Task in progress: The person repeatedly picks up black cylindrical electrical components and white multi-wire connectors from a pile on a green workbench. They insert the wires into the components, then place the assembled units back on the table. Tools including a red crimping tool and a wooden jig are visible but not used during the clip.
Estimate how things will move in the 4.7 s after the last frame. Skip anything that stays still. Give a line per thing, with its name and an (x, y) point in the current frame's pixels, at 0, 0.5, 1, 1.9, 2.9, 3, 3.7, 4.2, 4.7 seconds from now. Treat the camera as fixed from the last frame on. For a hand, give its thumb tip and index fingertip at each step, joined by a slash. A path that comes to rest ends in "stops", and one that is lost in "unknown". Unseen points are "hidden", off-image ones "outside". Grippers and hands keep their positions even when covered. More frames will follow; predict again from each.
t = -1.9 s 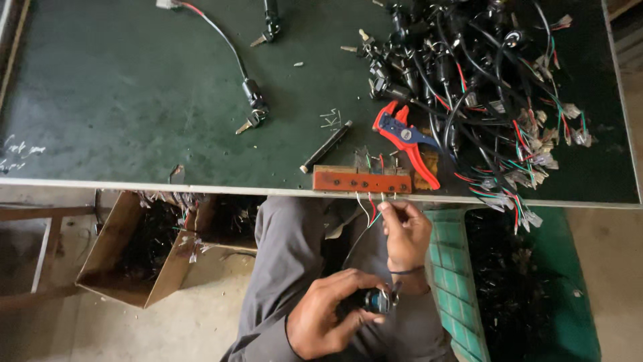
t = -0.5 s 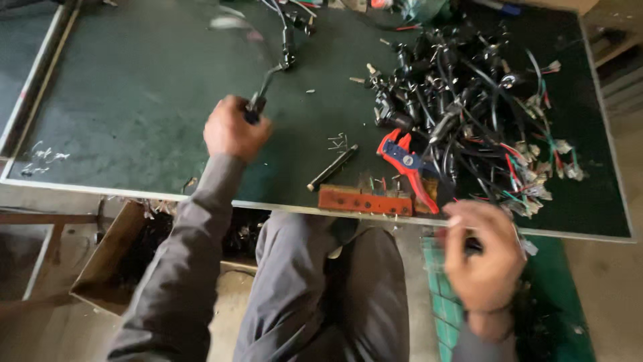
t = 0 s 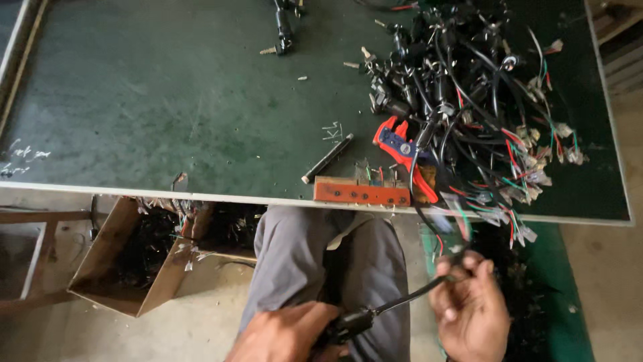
black ignition switch with cable: (427, 132) (424, 140) (492, 146) hidden hidden hidden hidden hidden hidden
black ignition switch with cable: (350, 325) (275, 303) (216, 342) (325, 275) (336, 289) (334, 290) (359, 328) (338, 270) (338, 230)
left hand: (343, 349)/(334, 315) (263, 256)/(266, 259) (141, 338)/(142, 323) (358, 276)/(356, 266) (366, 293)/(369, 282) (369, 297)/(371, 290) (402, 340)/(393, 332) (369, 269)/(365, 265) (362, 226)/(360, 229)
right hand: (496, 263)/(470, 260) (430, 229)/(436, 219) (550, 209)/(551, 204) (377, 283)/(365, 276) (389, 313)/(380, 297) (388, 331)/(383, 302) (413, 346)/(410, 338) (387, 271)/(386, 265) (375, 223)/(381, 225)

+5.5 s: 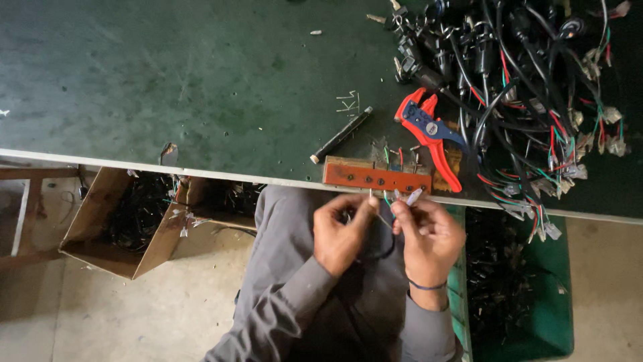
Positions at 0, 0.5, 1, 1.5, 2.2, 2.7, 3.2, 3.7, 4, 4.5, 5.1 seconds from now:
black ignition switch with cable: (348, 215) (352, 215) (350, 214) (352, 210) (352, 208) (363, 270) (382, 274) (380, 279) (384, 288) (399, 294) (419, 296)
left hand: (375, 202)/(375, 205) (380, 208)/(378, 218) (379, 207)/(376, 218) (380, 205)/(375, 216) (379, 202)/(374, 210) (364, 288)/(378, 240) (386, 300)/(387, 270) (395, 305)/(388, 279) (400, 311)/(400, 297) (417, 320)/(413, 292) (422, 313)/(436, 285)
right hand: (399, 205)/(405, 202) (396, 206)/(402, 210) (400, 197)/(403, 201) (405, 200)/(401, 205) (394, 203)/(388, 202) (381, 199)/(373, 202) (399, 281)/(400, 262) (403, 274)/(406, 264) (407, 289)/(415, 283) (427, 294)/(430, 277) (470, 294)/(479, 283)

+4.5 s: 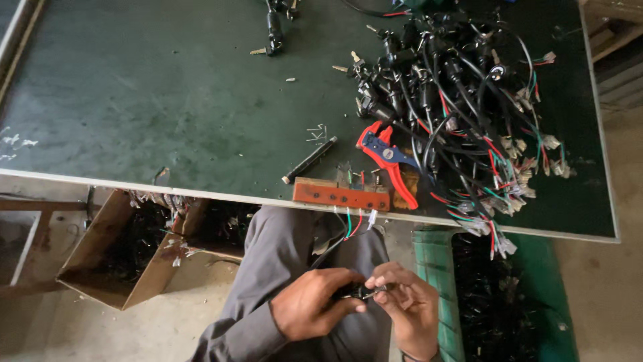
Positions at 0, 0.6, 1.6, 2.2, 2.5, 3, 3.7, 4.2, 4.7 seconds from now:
black ignition switch with cable: (353, 292) (359, 286) (337, 308) (331, 306) (328, 303) (355, 350) (436, 155) (477, 57) (487, 83)
black ignition switch with cable: (273, 28) (273, 28) (273, 28) (273, 28) (273, 28) (273, 28) (259, 24) (272, 144) (286, 281)
left hand: (362, 309)/(361, 287) (363, 299)/(376, 275) (322, 334)/(340, 308) (316, 327)/(331, 302) (315, 320)/(327, 296) outside/(353, 337) (289, 67)/(284, 43) (320, 207)/(317, 201) (285, 305)/(298, 285)
right hand: (381, 296)/(384, 280) (407, 284)/(412, 273) (343, 221)/(343, 219) (357, 231)/(346, 226) (344, 317)/(352, 308) (348, 302)/(334, 295) (392, 237)/(387, 242) (393, 276)/(392, 250) (392, 258)/(376, 266)

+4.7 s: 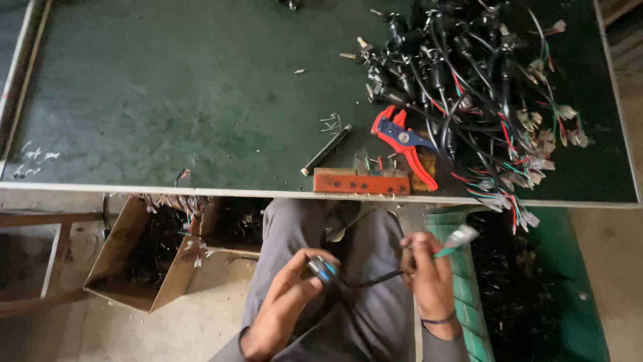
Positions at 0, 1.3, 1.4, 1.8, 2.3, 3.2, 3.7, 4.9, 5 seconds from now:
black ignition switch with cable: (323, 268) (315, 296) (306, 299) (317, 290) (318, 280) (313, 200) (312, 198) (336, 196) (340, 197)
left hand: (322, 292)/(333, 272) (369, 281)/(363, 270) (365, 278)/(362, 268) (374, 291)/(372, 283) (381, 304)/(375, 296) (356, 207)/(358, 205) (354, 202)/(355, 204) (380, 197)/(373, 192) (382, 200)/(374, 195)
right hand: (420, 240)/(404, 249) (375, 283)/(374, 284) (382, 281)/(382, 267) (392, 305)/(390, 298) (405, 314)/(401, 308) (370, 206)/(374, 208) (372, 202)/(375, 201) (386, 211)/(387, 203) (386, 210)/(387, 202)

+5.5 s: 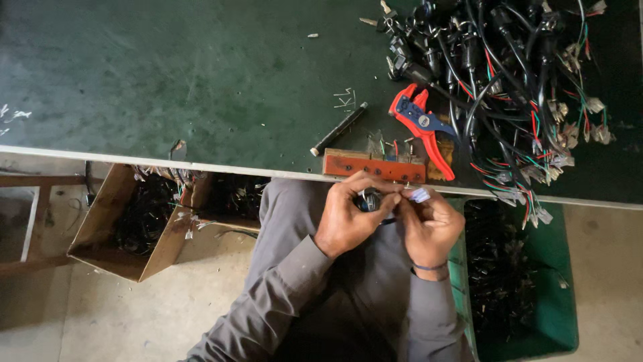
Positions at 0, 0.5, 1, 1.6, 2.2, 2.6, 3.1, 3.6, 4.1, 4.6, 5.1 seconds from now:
black ignition switch with cable: (368, 200) (356, 197) (353, 196) (351, 194) (348, 192) (348, 195) (345, 193) (412, 318) (378, 270) (392, 275) (384, 280)
left hand: (394, 198)/(390, 189) (382, 195)/(380, 206) (378, 193)/(375, 202) (376, 189)/(376, 195) (375, 188)/(372, 202) (376, 188)/(371, 202) (374, 189)/(371, 198) (390, 320)/(420, 292) (370, 289)/(387, 270) (365, 288)/(388, 271) (372, 292)/(393, 270)
right hand: (400, 197)/(404, 192) (403, 194)/(406, 196) (392, 196)/(396, 199) (403, 191)/(408, 188) (407, 192)/(406, 194) (405, 193)/(403, 193) (381, 202)/(382, 197) (385, 190)/(383, 188) (398, 280)/(394, 272) (385, 284)/(390, 269) (386, 280)/(378, 276)

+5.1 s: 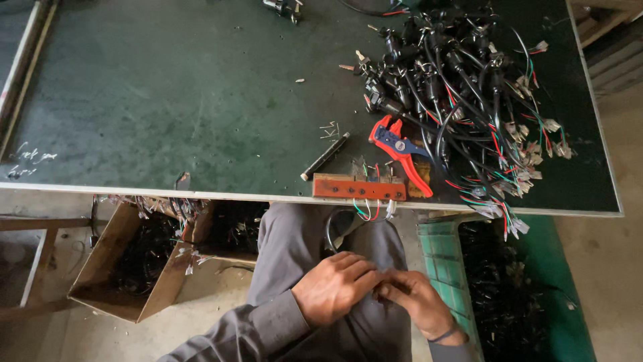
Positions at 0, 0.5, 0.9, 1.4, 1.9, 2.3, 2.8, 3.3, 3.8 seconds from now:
black ignition switch with cable: (376, 288) (374, 299) (376, 300) (348, 271) (365, 271) (369, 272) (388, 285) hidden hidden
left hand: (364, 295)/(381, 273) (353, 303)/(369, 282) (351, 312)/(369, 285) (348, 287)/(354, 260) (363, 286)/(370, 257) (366, 286)/(376, 257) (367, 295)/(382, 268) (340, 273)/(363, 262) (332, 124)/(347, 119)
right hand: (379, 291)/(373, 289) (397, 318)/(394, 303) (373, 330)/(381, 298) (424, 287)/(422, 279) (399, 268)/(411, 265) (403, 271)/(416, 271) (409, 263)/(398, 257) (469, 189)/(467, 179) (468, 125)/(502, 97)

